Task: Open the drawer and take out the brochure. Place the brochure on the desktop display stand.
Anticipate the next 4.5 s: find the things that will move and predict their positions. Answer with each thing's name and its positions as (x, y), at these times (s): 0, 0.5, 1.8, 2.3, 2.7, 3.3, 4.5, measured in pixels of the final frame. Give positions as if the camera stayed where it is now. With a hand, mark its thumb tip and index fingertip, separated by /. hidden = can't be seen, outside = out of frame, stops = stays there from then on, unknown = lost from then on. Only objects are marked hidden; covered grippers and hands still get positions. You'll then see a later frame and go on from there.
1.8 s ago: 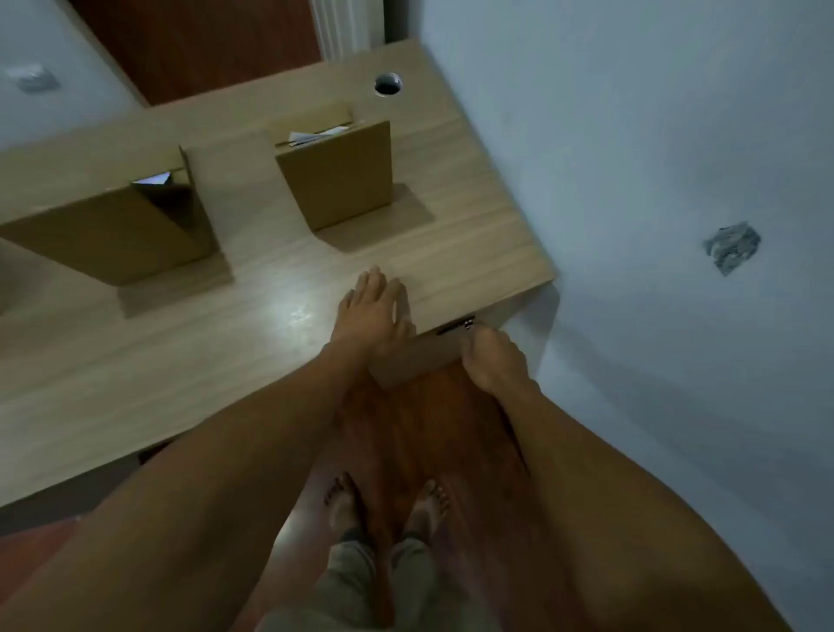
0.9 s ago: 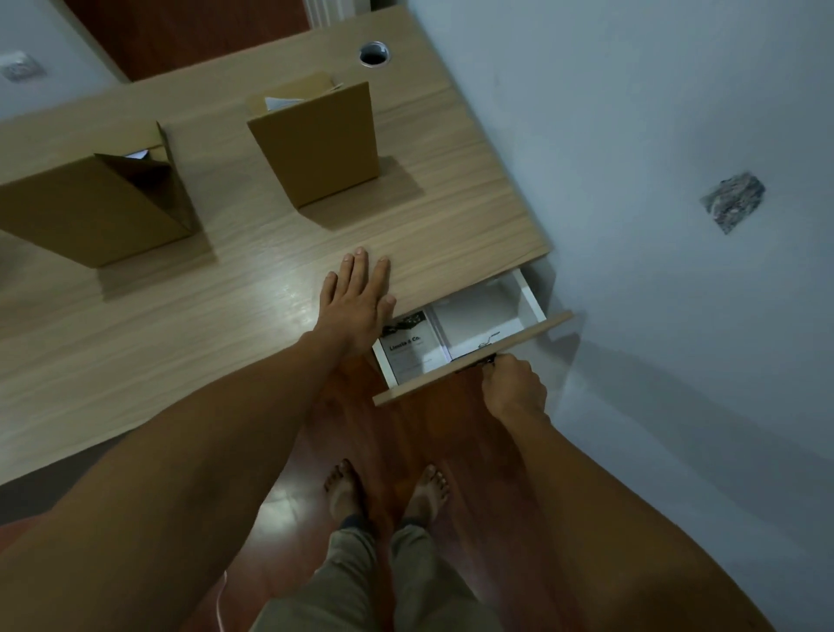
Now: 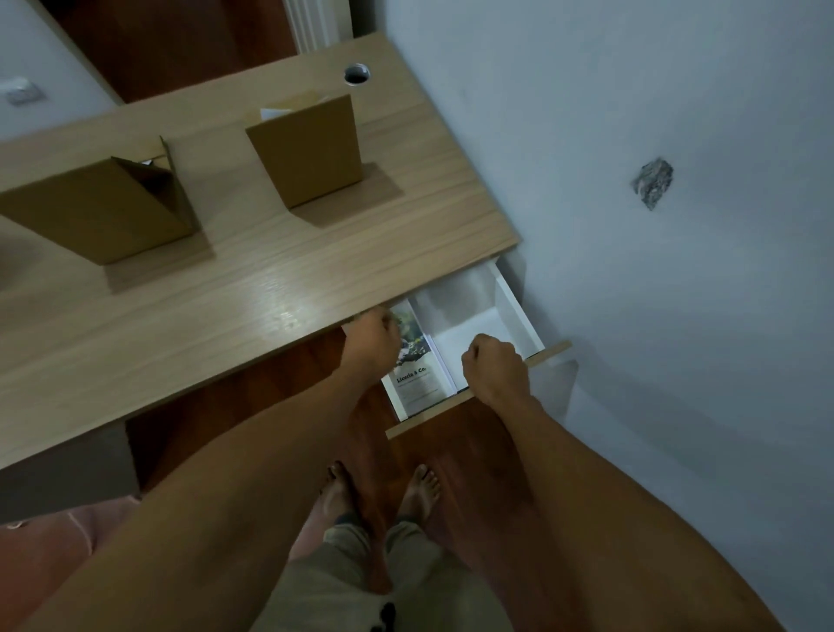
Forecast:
green tree brochure bunch: (416, 362) (409, 345) (416, 350) (448, 346) (339, 293) outside outside
left hand: (390, 320)/(394, 321) (407, 357)/(406, 359) (409, 350)/(402, 353) (425, 349)/(428, 341) (316, 305)/(315, 285) outside outside
right hand: (478, 352)/(479, 365) (449, 352)/(446, 355) (432, 347)/(430, 346) (467, 347)/(461, 342) (367, 297)/(357, 293) outside outside

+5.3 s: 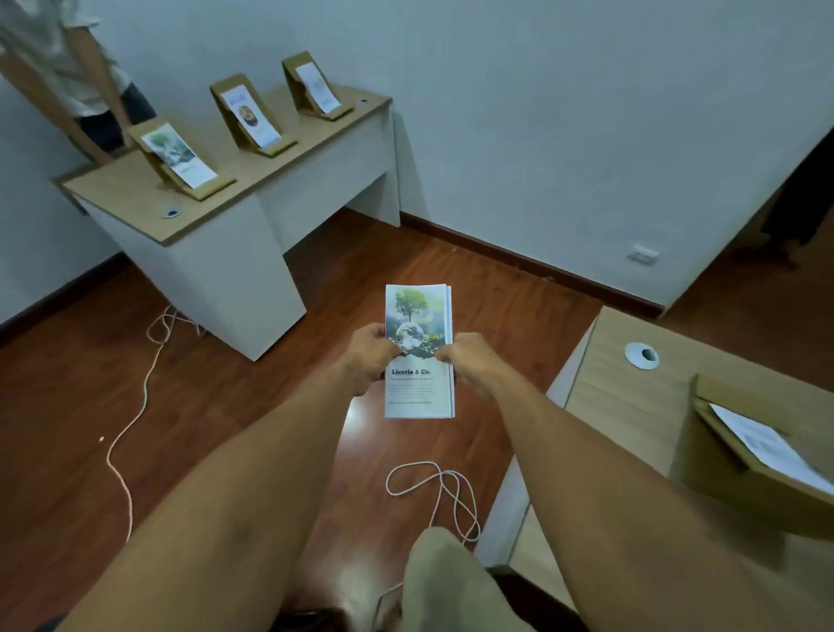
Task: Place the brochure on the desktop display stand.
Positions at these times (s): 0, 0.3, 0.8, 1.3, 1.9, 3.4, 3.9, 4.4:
green tree brochure bunch: (418, 352) (446, 315) (512, 244) (569, 202) (642, 180) outside outside outside
left hand: (405, 351)/(403, 338) (432, 314)/(433, 301) (499, 241)/(500, 234) (556, 199)/(566, 192) (631, 173)/(642, 175) outside outside outside
right hand: (441, 358)/(439, 355) (463, 321)/(463, 321) (525, 248)/(525, 251) (584, 210)/(580, 208) (649, 190)/(649, 188) outside outside outside

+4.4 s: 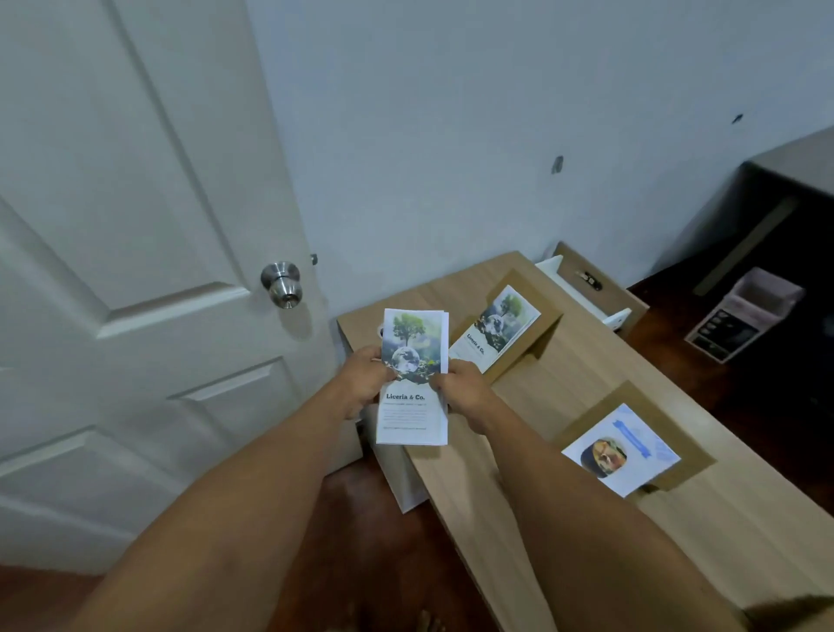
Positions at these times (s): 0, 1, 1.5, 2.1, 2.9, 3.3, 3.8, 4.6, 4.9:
green tree brochure bunch: (413, 377) (449, 324) (457, 323) (461, 321) (462, 334) (508, 283) (495, 328) (498, 327) (498, 322)
green tree brochure bunch: hidden hidden hidden hidden (431, 294) (411, 304) (417, 315) (426, 321) (430, 323)
blue food brochure bunch: hidden hidden (417, 284) (415, 273) (423, 281) (392, 274) (398, 287) (406, 292) (413, 295)
left hand: (397, 378)/(402, 362) (423, 312)/(435, 313) (431, 310)/(433, 304) (428, 294)/(431, 303) (431, 298)/(434, 302) (401, 292)/(400, 296) (407, 306)/(409, 310) (416, 312)/(415, 319) (421, 315)/(424, 320)
right hand: (438, 385)/(425, 374) (458, 323)/(455, 324) (462, 324)/(464, 323) (462, 321)/(466, 321) (479, 337)/(475, 338) (520, 299)/(517, 294) (499, 343)/(503, 340) (486, 354)/(488, 360) (490, 347)/(488, 358)

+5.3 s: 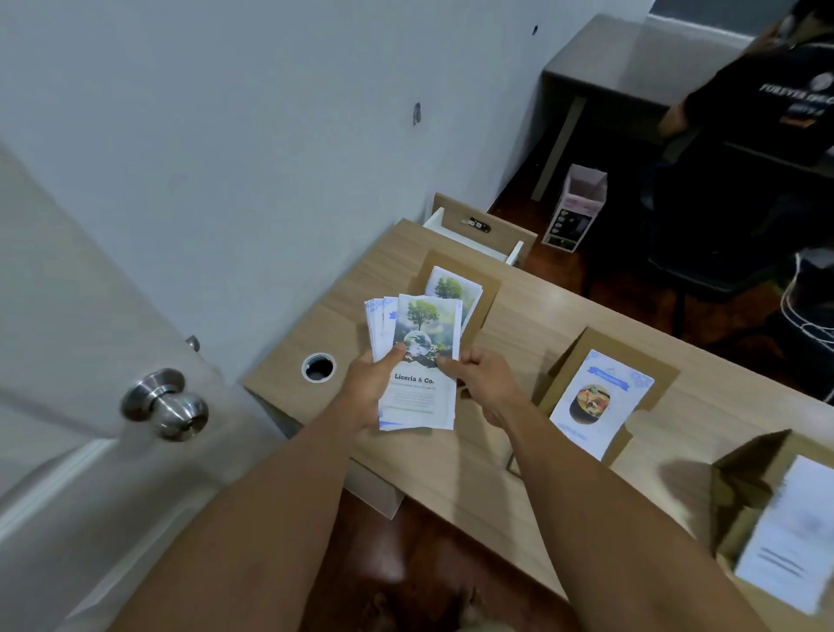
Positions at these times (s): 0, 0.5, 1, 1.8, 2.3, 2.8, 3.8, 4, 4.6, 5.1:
green tree brochure bunch: (422, 361) (490, 396) (511, 452) (481, 493) (500, 523) stops
blue food brochure bunch: (382, 326) (435, 379) (420, 441) (406, 461) (460, 453) (550, 439) (587, 424) (594, 429) (573, 439) (597, 404)
blue food brochure bunch: hidden hidden hidden hidden hidden hidden (571, 439) (571, 444) (569, 460) (552, 440)
white brochure bunch: hidden hidden hidden hidden hidden hidden hidden hidden (520, 387) (486, 374)
left hand: (406, 348)/(407, 351) (443, 378)/(443, 376) (400, 429)/(391, 425) (389, 449)/(381, 442) (445, 438)/(436, 427) (519, 422)/(507, 409) (529, 398)/(522, 390) (522, 400)/(517, 394) (539, 412)/(529, 397) (504, 399)/(492, 393)
right hand: (438, 361)/(448, 373) (508, 392)/(503, 393) (538, 452)/(520, 443) (501, 492)/(492, 488) (485, 432)/(499, 458) (555, 422)/(552, 419) (594, 411)/(595, 403) (608, 420)/(606, 412) (596, 420)/(602, 405) (626, 412)/(617, 409)

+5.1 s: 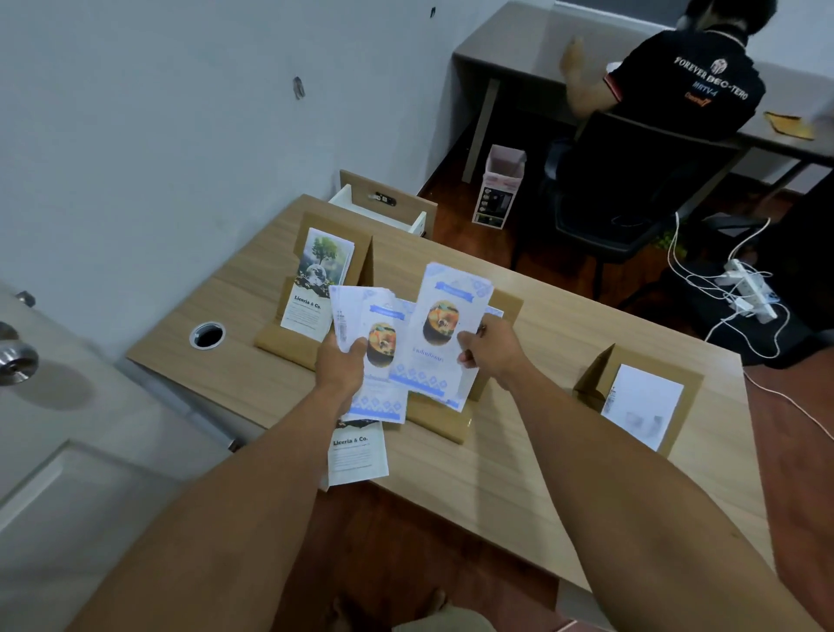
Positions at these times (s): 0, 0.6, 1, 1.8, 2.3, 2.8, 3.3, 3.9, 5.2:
blue food brochure bunch: (442, 334) (459, 343) stops
blue food brochure bunch: (379, 358) (367, 373) (372, 375) (406, 391) (516, 468) (519, 499) (520, 544) stops
white brochure bunch: (344, 317) (325, 338) (329, 339) (359, 355) (420, 440) (450, 490) (495, 481) (574, 478) (639, 428)
white brochure bunch: hidden hidden hidden hidden hidden hidden hidden (541, 442) (563, 466)
left hand: (360, 338)/(354, 335) (346, 355)/(339, 354) (351, 359)/(345, 358) (379, 374)/(380, 370) (416, 428)/(415, 423) (454, 478)/(446, 472) (498, 473)/(492, 462) (553, 454)/(554, 448) (547, 448)/(554, 452)
right hand: (467, 338)/(460, 336) (482, 353)/(475, 348) (474, 361)/(475, 359) (427, 387)/(444, 399) (550, 483)/(532, 473) (544, 497)/(542, 504) (529, 475)/(531, 481) (610, 486)/(607, 492) (670, 448)/(668, 449)

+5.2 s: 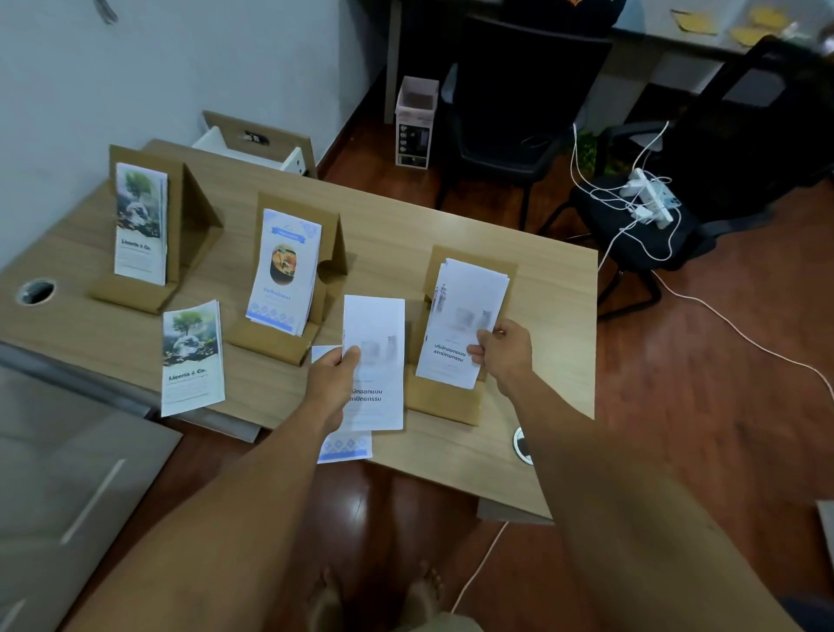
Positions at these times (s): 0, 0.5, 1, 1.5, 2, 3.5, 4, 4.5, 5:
green tree brochure bunch: (192, 357) (192, 357) (192, 357) (192, 357) (192, 357) (192, 357) (155, 405) hidden hidden
white brochure bunch: (374, 364) (372, 363) (370, 365) (337, 399) (335, 403) (230, 372) (175, 353) (175, 360) (169, 368)
left hand: (354, 349)/(366, 352) (353, 350)/(364, 353) (352, 362)/(362, 353) (310, 412)/(320, 392) (315, 412)/(306, 414) (205, 365)/(200, 355) (151, 356)/(161, 350) (142, 370)/(144, 367) (153, 395)/(165, 386)
right hand: (485, 336)/(483, 337) (481, 338)/(477, 343) (404, 355)/(406, 362) (361, 405)/(363, 403) (355, 411)/(365, 408) (266, 376)/(254, 372) (200, 358)/(201, 345) (207, 366)/(209, 360) (195, 375)/(198, 376)

